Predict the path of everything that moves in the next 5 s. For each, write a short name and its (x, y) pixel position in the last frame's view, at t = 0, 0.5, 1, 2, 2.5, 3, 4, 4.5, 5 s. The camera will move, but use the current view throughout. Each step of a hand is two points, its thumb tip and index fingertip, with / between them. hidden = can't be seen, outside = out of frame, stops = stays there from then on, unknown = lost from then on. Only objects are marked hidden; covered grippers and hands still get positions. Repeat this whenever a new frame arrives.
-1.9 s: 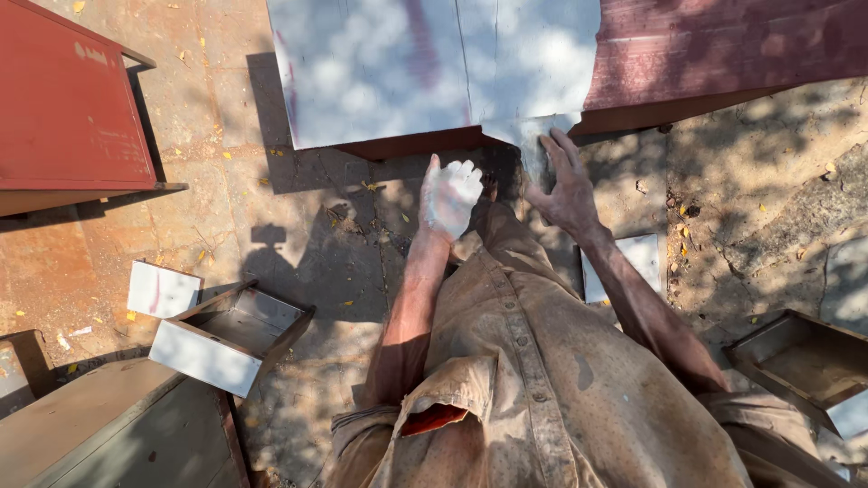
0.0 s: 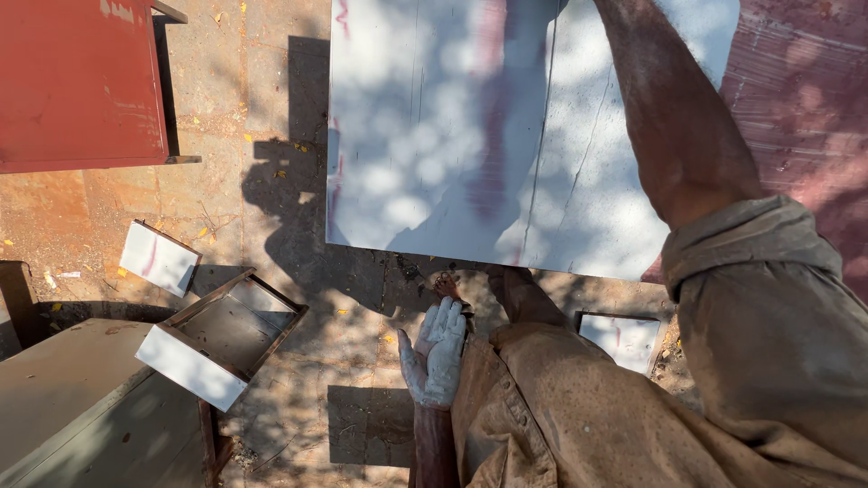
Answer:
wide putty scraper: hidden hidden (581, 149) (532, 257) (665, 214) (654, 207) (793, 37) outside outside
left hand: (395, 332)/(434, 304) (403, 336)/(440, 309) (431, 289)/(471, 276) (421, 197)/(483, 156) (482, 165)/(570, 136) (573, 110)/(604, 90) (520, 153)/(552, 145) (501, 253)/(529, 234) (508, 245)/(534, 225)

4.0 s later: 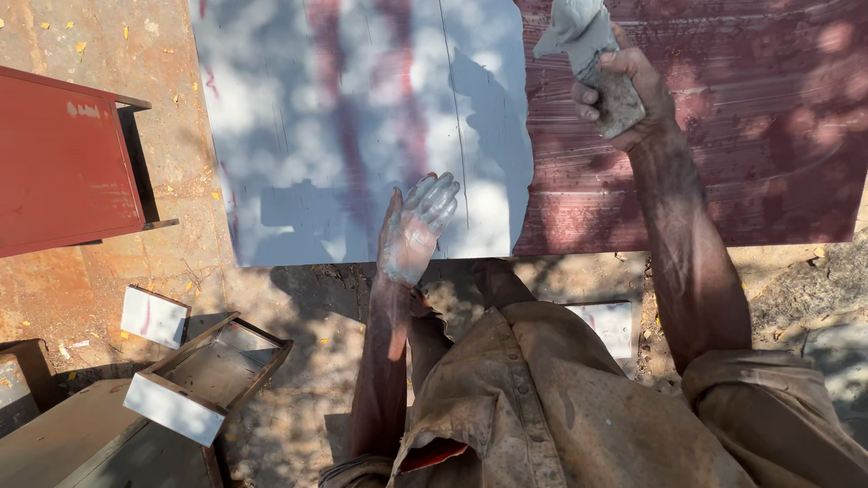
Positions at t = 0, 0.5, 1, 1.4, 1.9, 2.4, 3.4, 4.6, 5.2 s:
wide putty scraper: (594, 54) (567, 12) outside (571, 103) (545, 213) (513, 261) hidden (506, 80) (533, 272)
left hand: (393, 191)/(434, 177) (408, 281)/(441, 258) (416, 272)/(446, 248) (388, 280)/(424, 255) (375, 311)/(409, 288) (454, 203)/(496, 200) (352, 321)/(384, 295) (357, 309)/(390, 281) (445, 232)/(478, 219)

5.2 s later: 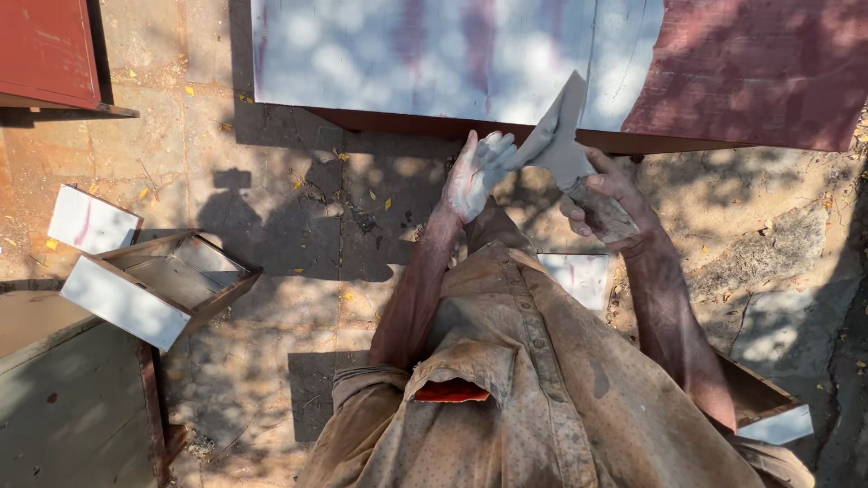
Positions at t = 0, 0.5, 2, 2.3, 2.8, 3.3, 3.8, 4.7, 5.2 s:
wide putty scraper: (570, 159) (473, 181) (468, 218) (486, 230) (458, 137) (498, 122) (541, 35) (539, 122) (536, 43)
left hand: (469, 132)/(498, 132) (394, 107)/(456, 73) (345, 78)/(453, 83) (369, 63)/(472, 66) (392, 91)/(470, 69) (443, 14)/(492, 23) (388, 126)/(428, 120) (428, 43)/(480, 26) (368, 157)/(407, 140)
right hand: (584, 185)/(555, 156) (492, 230)/(489, 173) (518, 209)/(458, 235) (534, 214)/(472, 218) (475, 208)/(468, 139) (521, 173)/(517, 111) (533, 44)/(540, 36) (542, 176)/(542, 120) (528, 41)/(540, 14)

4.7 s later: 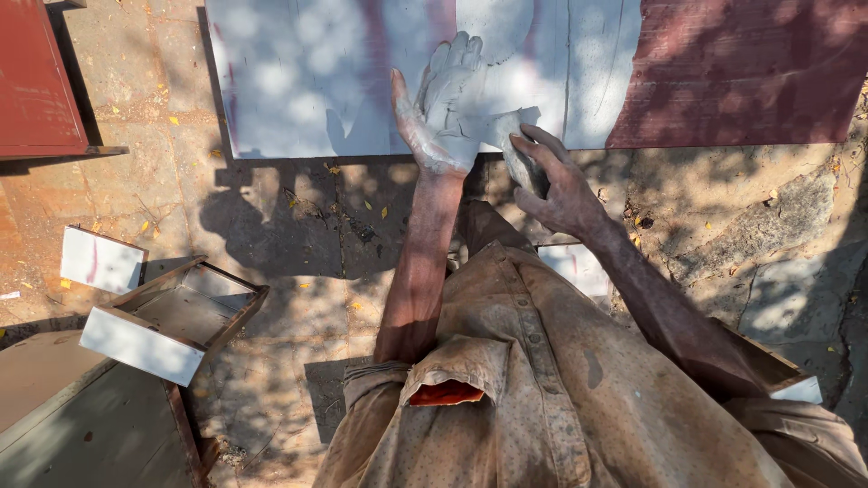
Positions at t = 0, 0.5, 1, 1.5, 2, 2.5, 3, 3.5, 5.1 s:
wide putty scraper: (513, 142) (506, 50) (509, 93) (580, 197) (515, 188) (591, 111) outside outside (586, 176)
left hand: (391, 81)/(443, 51) (348, 191)/(385, 165) (348, 222)/(385, 198) (406, 180)/(458, 169) (389, 132)/(447, 82) outside (425, 193)/(454, 174) (446, 187)/(472, 169) (513, 137)/(545, 122)
right hand: (520, 196)/(515, 140) (497, 50)/(507, 18) (506, 129)/(513, 97) (598, 223)/(559, 191) (528, 243)/(523, 184) (614, 128)/(591, 83) unknown

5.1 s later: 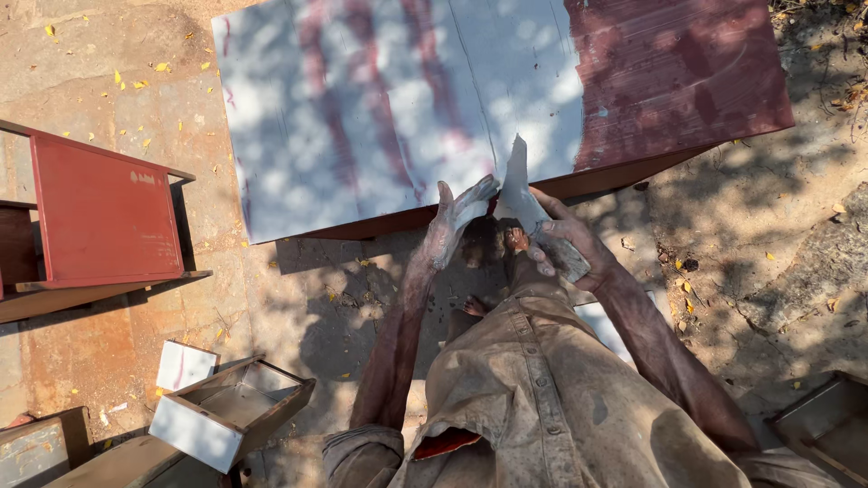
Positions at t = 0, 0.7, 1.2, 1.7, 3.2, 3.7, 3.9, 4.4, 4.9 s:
wide putty scraper: (529, 210) outside outside (574, 9) (475, 200) (542, 152) (574, 170) (561, 238) (639, 341)
left hand: (434, 186)/(481, 174) (429, 200)/(457, 190) (451, 230)/(475, 219) (444, 208)/(468, 197) (388, 152)/(439, 115) (405, 134)/(454, 110) (383, 134)/(439, 103) (432, 180)/(514, 201) (443, 197)/(492, 199)
right hand: (542, 227)/(527, 197) outside unknown

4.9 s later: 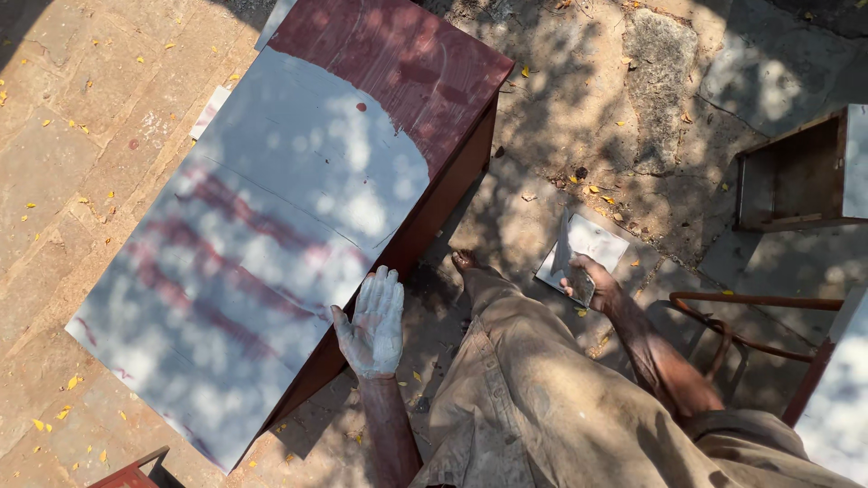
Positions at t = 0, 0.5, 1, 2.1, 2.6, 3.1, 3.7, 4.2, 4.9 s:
wide putty scraper: (570, 268) (614, 279) (626, 168) (688, 112) (685, 64) outside (492, 110) (392, 164) (396, 280)
left hand: (330, 309)/(371, 274) (347, 255)/(386, 232) (398, 138)/(428, 129) (472, 24)/(493, 31) (477, 25)/(488, 44) outside (422, 129)/(459, 132) (357, 257)/(350, 224) (271, 370)/(251, 307)
right hand: (566, 253)/(562, 258) (606, 272)/(607, 275) (614, 161)/(614, 162) (677, 80)/(672, 90) (685, 53)/(663, 73) outside (524, 73)/(483, 114) (406, 136)/(386, 173) (404, 236)/(389, 288)

